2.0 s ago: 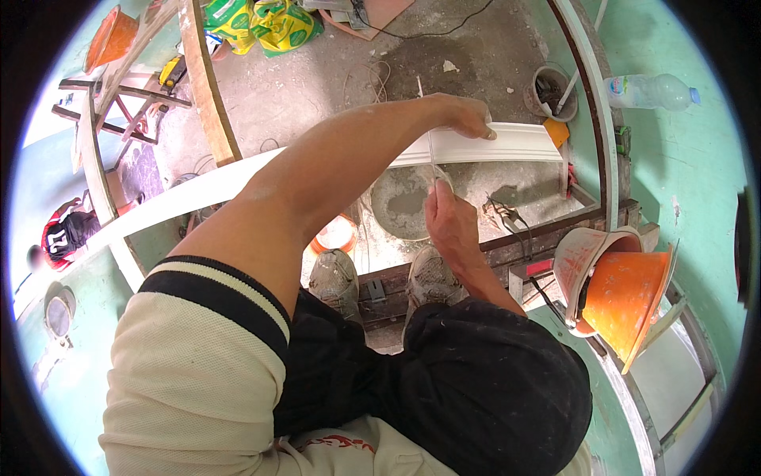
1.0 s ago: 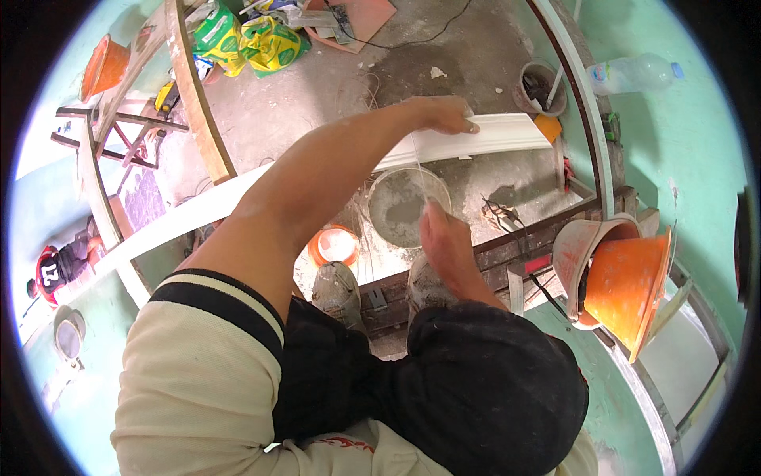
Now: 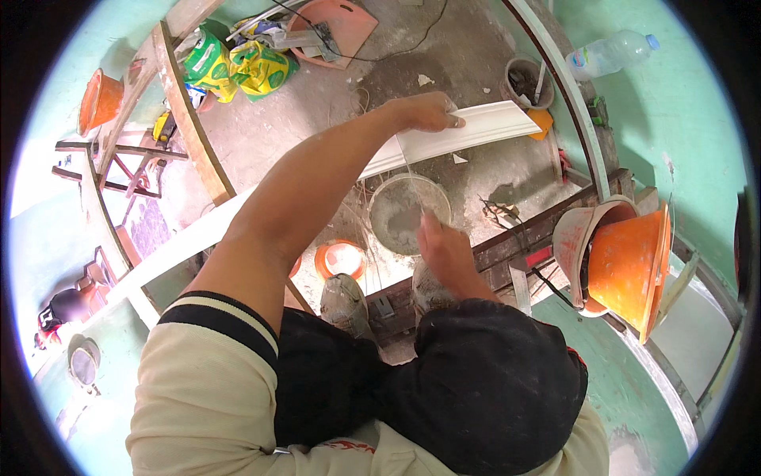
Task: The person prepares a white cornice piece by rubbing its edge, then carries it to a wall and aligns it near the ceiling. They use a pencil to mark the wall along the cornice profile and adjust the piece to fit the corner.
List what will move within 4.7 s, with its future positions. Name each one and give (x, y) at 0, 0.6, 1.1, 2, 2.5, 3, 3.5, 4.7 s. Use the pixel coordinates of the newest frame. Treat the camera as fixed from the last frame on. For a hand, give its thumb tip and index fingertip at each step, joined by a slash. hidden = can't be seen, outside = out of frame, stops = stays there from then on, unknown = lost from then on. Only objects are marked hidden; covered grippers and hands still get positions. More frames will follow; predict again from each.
thin hand saw: (414, 184) (402, 160) (412, 187) (407, 171) (404, 157) (414, 192) (409, 179) (400, 159)
right hand: (421, 226)/(426, 215) (411, 204)/(417, 187) (421, 226)/(423, 210) (419, 217)/(423, 204) (413, 202)/(416, 186) (424, 237)/(427, 218) (422, 227)/(425, 209) (415, 206)/(418, 190)

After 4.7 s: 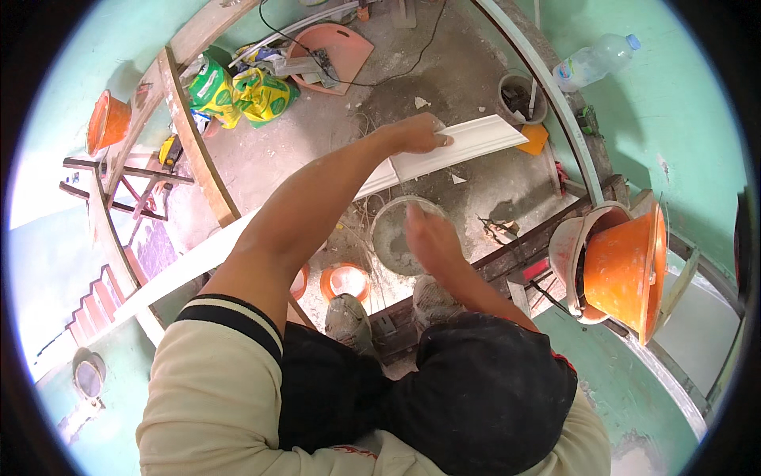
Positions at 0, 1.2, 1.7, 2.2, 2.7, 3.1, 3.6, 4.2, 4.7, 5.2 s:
short white cornice piece: (458, 145) (458, 144) (462, 152) (458, 152) (457, 144) (461, 151) (461, 152) (441, 95) (374, 58) (373, 79)
thin hand saw: (398, 181) (397, 180) (402, 187) (400, 185) (403, 184) (399, 182) (405, 190) (419, 213) (450, 199) (437, 160)
left hand: (454, 141)/(443, 137) (446, 141)/(433, 133) (459, 153)/(444, 137) (457, 151)/(441, 135) (455, 147)/(443, 139) (457, 153)/(446, 136) (460, 154)/(447, 136) (441, 97)/(427, 91) (378, 63)/(372, 62) (374, 78)/(372, 77)
right hand: (414, 225)/(416, 210) (405, 217)/(408, 208) (410, 225)/(414, 214) (411, 222)/(414, 210) (415, 220)/(416, 205) (410, 217)/(415, 213) (417, 229)/(421, 219) (426, 245)/(429, 241) (459, 245)/(463, 246) (458, 220)/(458, 212)

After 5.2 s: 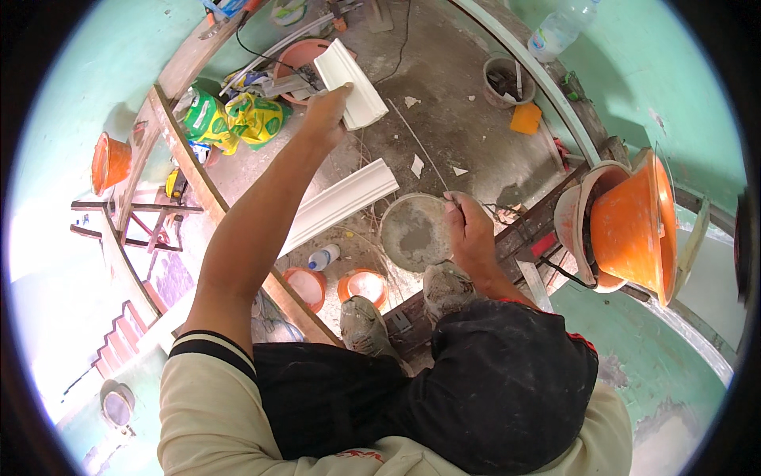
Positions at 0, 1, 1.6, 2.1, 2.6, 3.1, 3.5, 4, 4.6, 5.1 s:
long white cornice strip: (285, 236) (285, 236) (285, 236) (285, 236) (285, 236) (285, 236) (285, 236) (285, 236) (195, 301) (223, 283)
short white cornice piece: (351, 86) (302, 95) (359, 120) (356, 102) (191, 167) outside outside outside outside outside
thin hand saw: (422, 151) (492, 260) hidden hidden hidden hidden hidden hidden hidden hidden
left hand: (351, 84)/(350, 84) (295, 107)/(300, 106) (355, 134)/(338, 121) (354, 116)/(345, 102) (205, 216)/(205, 202) outside outside outside outside outside
right hand: (453, 206)/(452, 199) (504, 292)/(512, 281) (521, 253)/(524, 252) (512, 227)/(511, 224) (578, 244)/(572, 252) (667, 396)/(651, 393) (706, 377)/(692, 368) outside (130, 435)/(127, 410) (156, 348)/(156, 332)

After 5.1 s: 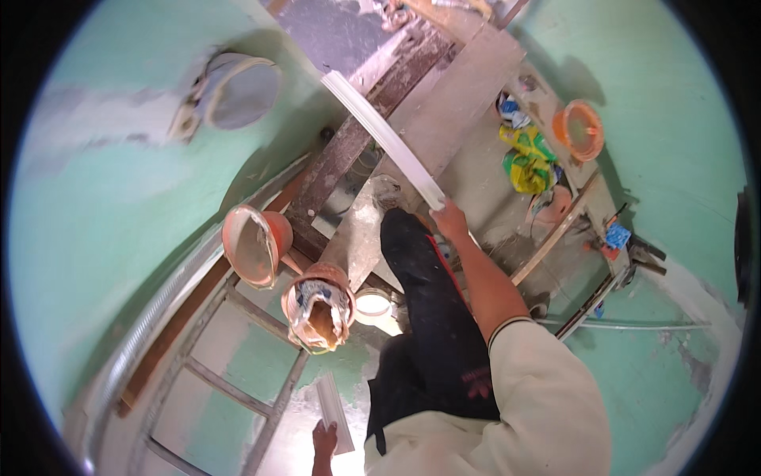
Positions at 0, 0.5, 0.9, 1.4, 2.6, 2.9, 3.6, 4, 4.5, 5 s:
long white cornice strip: (438, 200) (421, 194) (419, 190) (472, 196) (683, 363) (729, 328) hidden hidden hidden hidden
short white cornice piece: (334, 414) (314, 393) (303, 368) (244, 323) (310, 52) (378, 5) hidden hidden hidden hidden
left hand: (334, 422)/(330, 418) (316, 412)/(322, 413) (307, 388)/(309, 385) (244, 340)/(240, 337) (307, 47)/(296, 44) (373, 1)/(364, 6) outside (653, 63)/(641, 56) (669, 84)/(658, 78) (611, 29)/(595, 23)
right hand: (430, 211)/(440, 200) (411, 166)/(421, 156) (415, 169)/(423, 165) (508, 198)/(513, 192) (701, 387)/(695, 391) unknown

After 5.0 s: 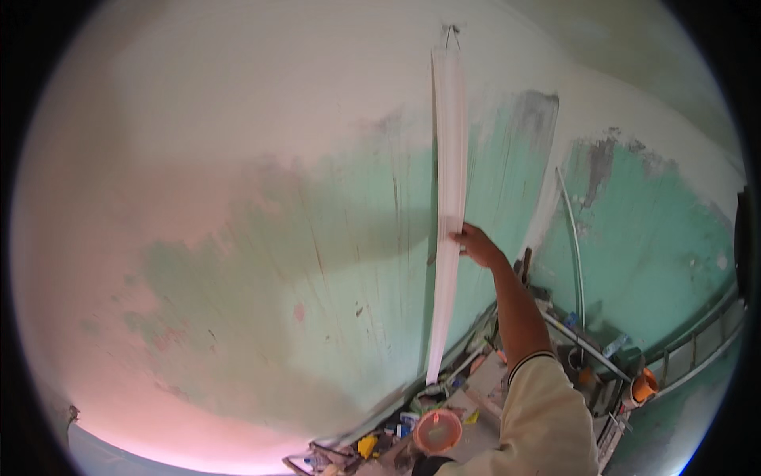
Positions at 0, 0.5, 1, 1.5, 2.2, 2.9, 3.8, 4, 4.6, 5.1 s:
long white cornice strip: (451, 218) (370, 424) stops
left hand: (367, 468)/(362, 469) outside outside outside outside outside outside outside outside outside
right hand: (450, 234)/(447, 226) (460, 236)/(460, 232) (459, 445)/(459, 448) (464, 416)/(465, 410) (476, 397)/(479, 392) outside outside outside outside outside

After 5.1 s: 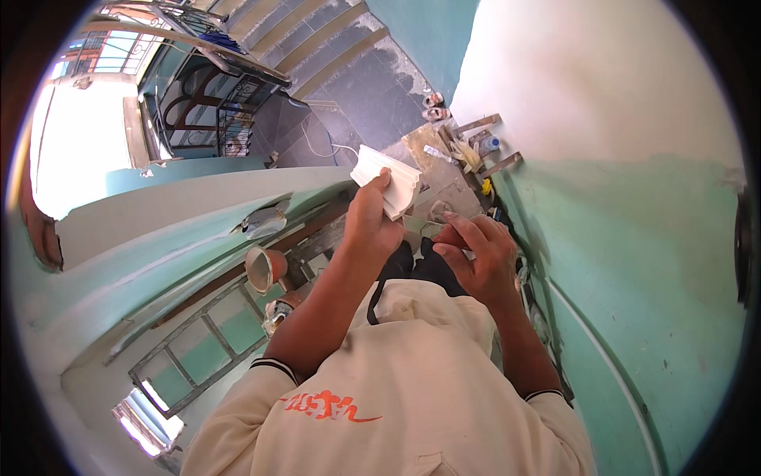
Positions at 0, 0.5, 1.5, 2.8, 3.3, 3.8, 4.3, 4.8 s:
short white cornice piece: (388, 181) (377, 187) (340, 216) (294, 288) (348, 295) hidden hidden hidden
red-handled utility knife: (449, 234) (417, 226) (371, 235) (447, 196) (462, 198) hidden hidden hidden
left hand: (383, 170)/(391, 167) (372, 175)/(390, 173) (334, 207)/(345, 205) (292, 286)/(295, 285) (354, 301)/(351, 303) (353, 248)/(352, 248) (309, 226)/(308, 226) (295, 219)/(293, 218)
right hand: (439, 245)/(450, 218) (411, 240)/(421, 214) (361, 250)/(370, 225) (442, 204)/(453, 199) (460, 202)/(468, 199) (456, 196)/(465, 197) (427, 129)/(438, 115) unknown

